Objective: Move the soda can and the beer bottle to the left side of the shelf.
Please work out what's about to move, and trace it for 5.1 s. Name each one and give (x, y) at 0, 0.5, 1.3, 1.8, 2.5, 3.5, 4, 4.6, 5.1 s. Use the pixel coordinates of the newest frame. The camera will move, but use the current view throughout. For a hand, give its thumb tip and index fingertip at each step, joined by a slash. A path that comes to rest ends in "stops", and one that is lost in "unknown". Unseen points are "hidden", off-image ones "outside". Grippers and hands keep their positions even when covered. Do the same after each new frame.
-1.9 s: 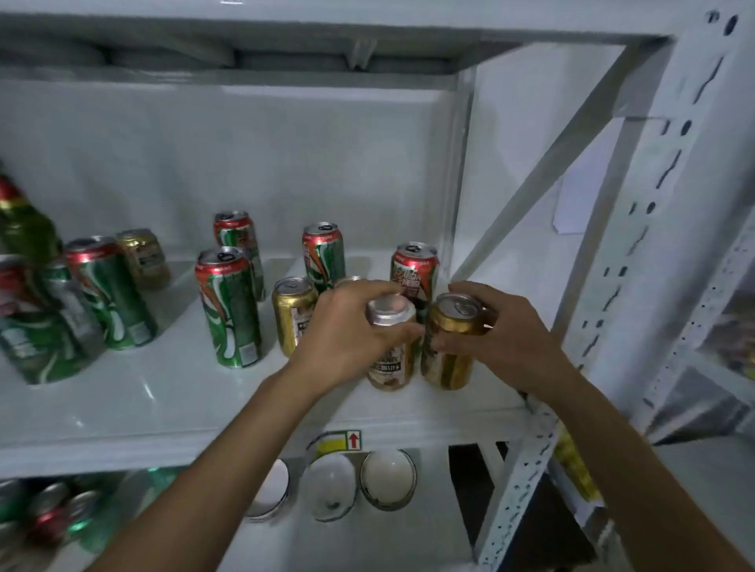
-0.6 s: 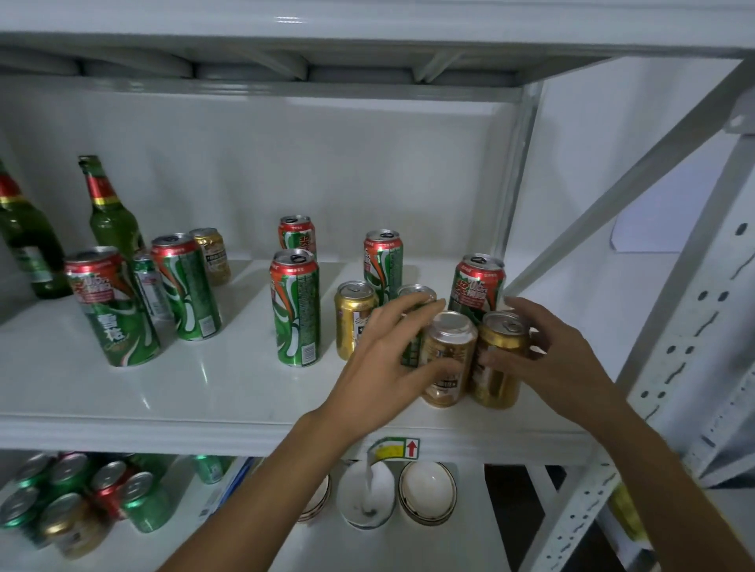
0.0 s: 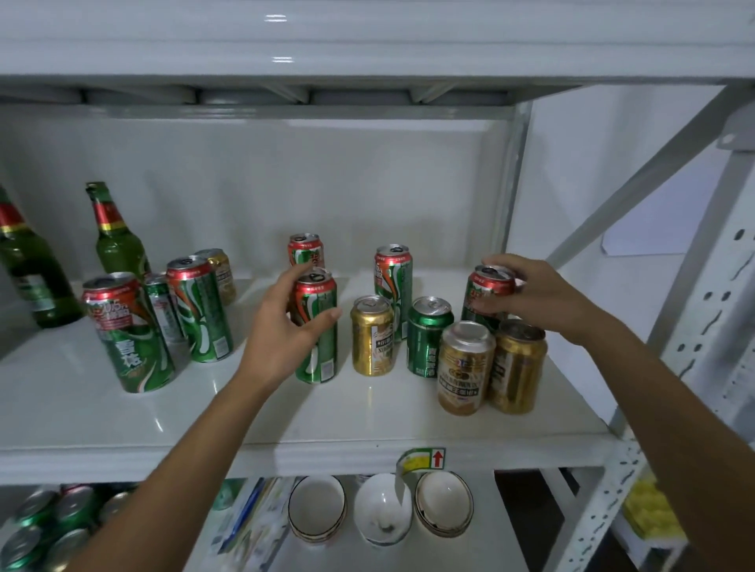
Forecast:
tall green and red can: (315, 327) (306, 320) (264, 312) outside hidden outside outside outside outside
tall green and red can: (486, 301) (490, 284) (442, 228) (143, 334) outside outside outside outside outside
left hand: (337, 313)/(315, 263) (320, 303)/(299, 263) (271, 285)/(235, 238) outside unknown
right hand: (475, 308)/(478, 264) (480, 287)/(488, 243) (419, 208)/(429, 128) (102, 317)/(113, 217) outside outside outside outside outside

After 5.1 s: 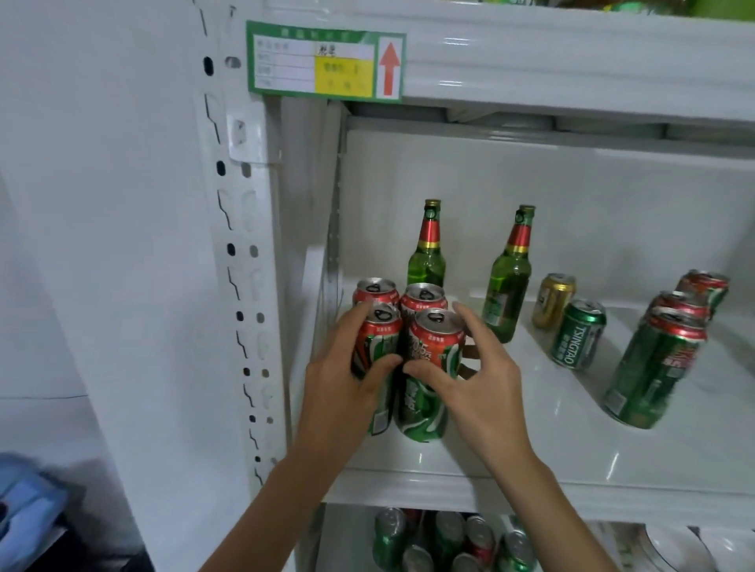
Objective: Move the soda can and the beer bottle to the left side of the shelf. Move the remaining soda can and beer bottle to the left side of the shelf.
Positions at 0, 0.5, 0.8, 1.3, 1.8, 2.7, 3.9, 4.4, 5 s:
tall green and red can: (377, 368) (373, 364) (376, 356) (375, 348) (377, 341) (384, 341) stops
tall green and red can: (429, 375) (426, 370) (427, 365) (425, 356) (426, 346) (427, 328) stops
tall green and red can: (670, 307) (670, 307) (670, 307) (670, 307) (670, 307) (670, 307) (670, 307) (677, 342) (735, 343)
left hand: (393, 353)/(372, 297) (385, 404)/(349, 324) (382, 397)/(353, 322) (387, 388)/(367, 321) (396, 377)/(386, 316) (569, 413)/(573, 366) (732, 344)/(684, 287) (721, 354)/(694, 305) (735, 335)/(686, 295)
right hand: (406, 369)/(444, 303) (412, 416)/(437, 341) (409, 412)/(427, 344) (407, 402)/(422, 338) (407, 388)/(423, 333) (715, 461)/(710, 450) outside (697, 346)/(669, 289) (750, 339)/outside

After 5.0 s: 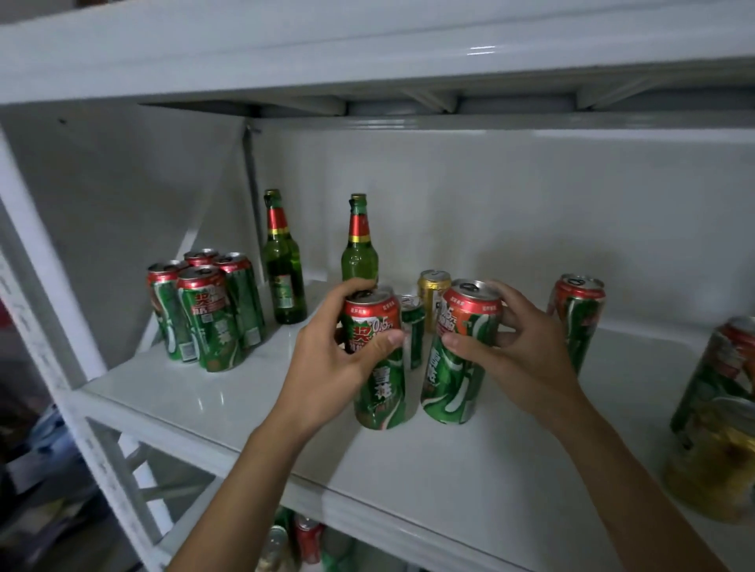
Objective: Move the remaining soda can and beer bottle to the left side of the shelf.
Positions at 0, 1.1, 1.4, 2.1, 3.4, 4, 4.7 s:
tall green and red can: (375, 359) outside outside (89, 323) (140, 326) (149, 321) (109, 315)
tall green and red can: (460, 351) (116, 367) (84, 346) (81, 331) (179, 339) (187, 334) (184, 334)
left hand: (400, 333)/(375, 285) outside outside (89, 307)/(82, 270) (136, 333)/(138, 288) (143, 326)/(154, 289) (108, 326)/(102, 285)
right hand: (445, 344)/(471, 288) (73, 380)/(123, 294) (45, 356)/(91, 284) (53, 328)/(90, 279) (143, 368)/(183, 314) (150, 362)/(195, 309) (136, 367)/(218, 329)

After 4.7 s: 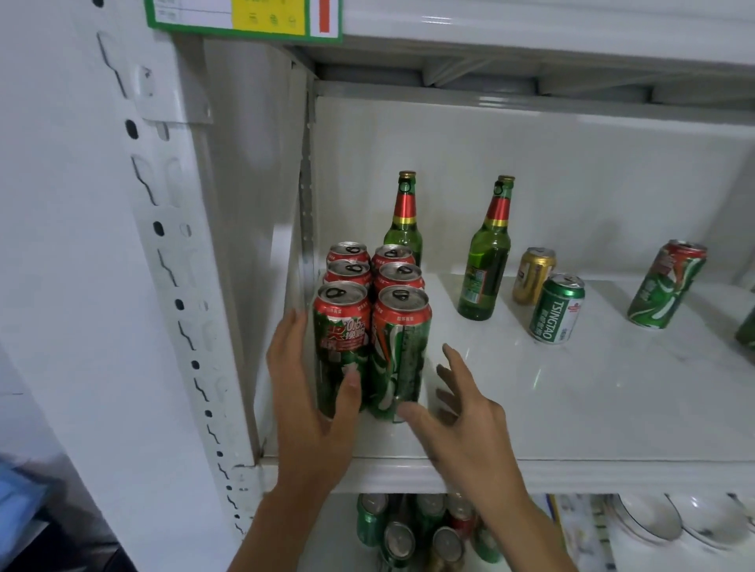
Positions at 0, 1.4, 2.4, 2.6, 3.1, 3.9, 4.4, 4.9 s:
tall green and red can: (665, 284) (665, 284) (691, 267) (748, 258) (748, 321) outside outside (554, 410)
tall green and red can: hidden outside outside outside outside outside outside (655, 314)
left hand: (350, 363)/(307, 312) outside (724, 252)/(724, 222) outside outside outside outside (641, 374)/(584, 321)
right hand: (398, 405)/(443, 339) outside outside outside outside outside outside (701, 294)/(655, 240)

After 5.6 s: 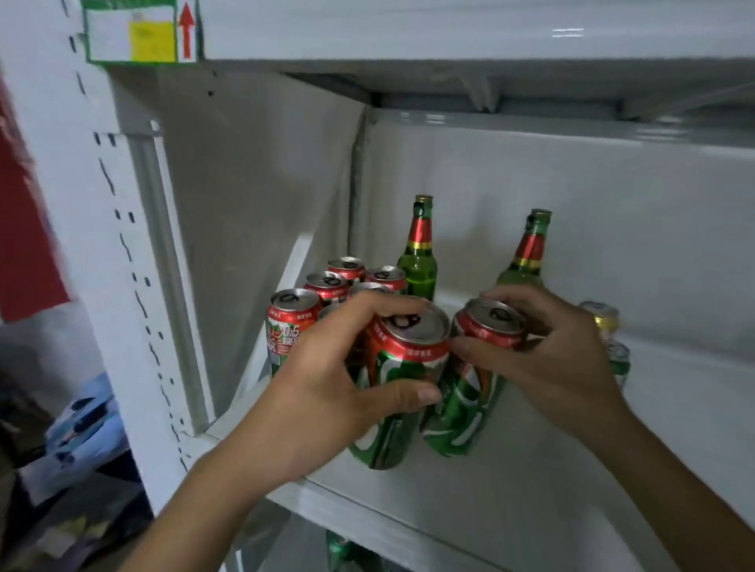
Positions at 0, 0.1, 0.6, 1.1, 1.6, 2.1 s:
tall green and red can: (398, 386) (386, 377) (421, 329) (429, 323) (427, 336) (428, 335)
tall green and red can: (472, 377) (469, 377) (495, 356) (483, 337) (475, 346) (475, 345)
left hand: (434, 391)/(424, 308) (428, 388)/(421, 303) (445, 326)/(444, 273) (442, 317)/(465, 262) (436, 327)/(450, 287) (433, 322)/(453, 274)
right hand: (466, 341)/(477, 299) (458, 340)/(475, 301) (475, 338)/(508, 289) (465, 312)/(491, 281) (463, 330)/(480, 294) (458, 328)/(482, 285)

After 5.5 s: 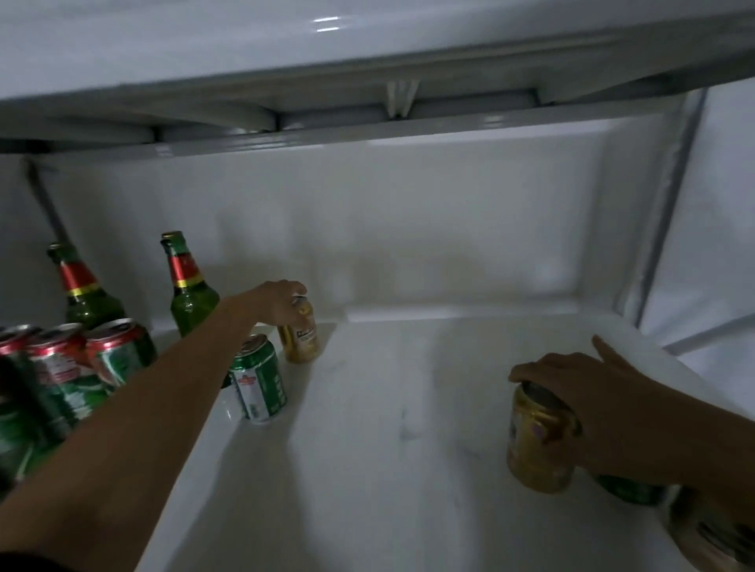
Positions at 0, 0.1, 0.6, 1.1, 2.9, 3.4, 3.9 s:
gold short can: (298, 329) (299, 330) (393, 275) (675, 337) (685, 415) (685, 407) hidden
gold short can: (543, 436) (539, 437) (643, 310) outside outside hidden hidden
left hand: (310, 321)/(304, 290) (311, 325)/(305, 298) (405, 283)/(407, 247) (700, 345)/(706, 301) (730, 387)/(687, 359) unknown
right hand: (558, 458)/(514, 391) (536, 441)/(500, 381) (643, 317)/(643, 261) outside (749, 378)/(723, 380) unknown

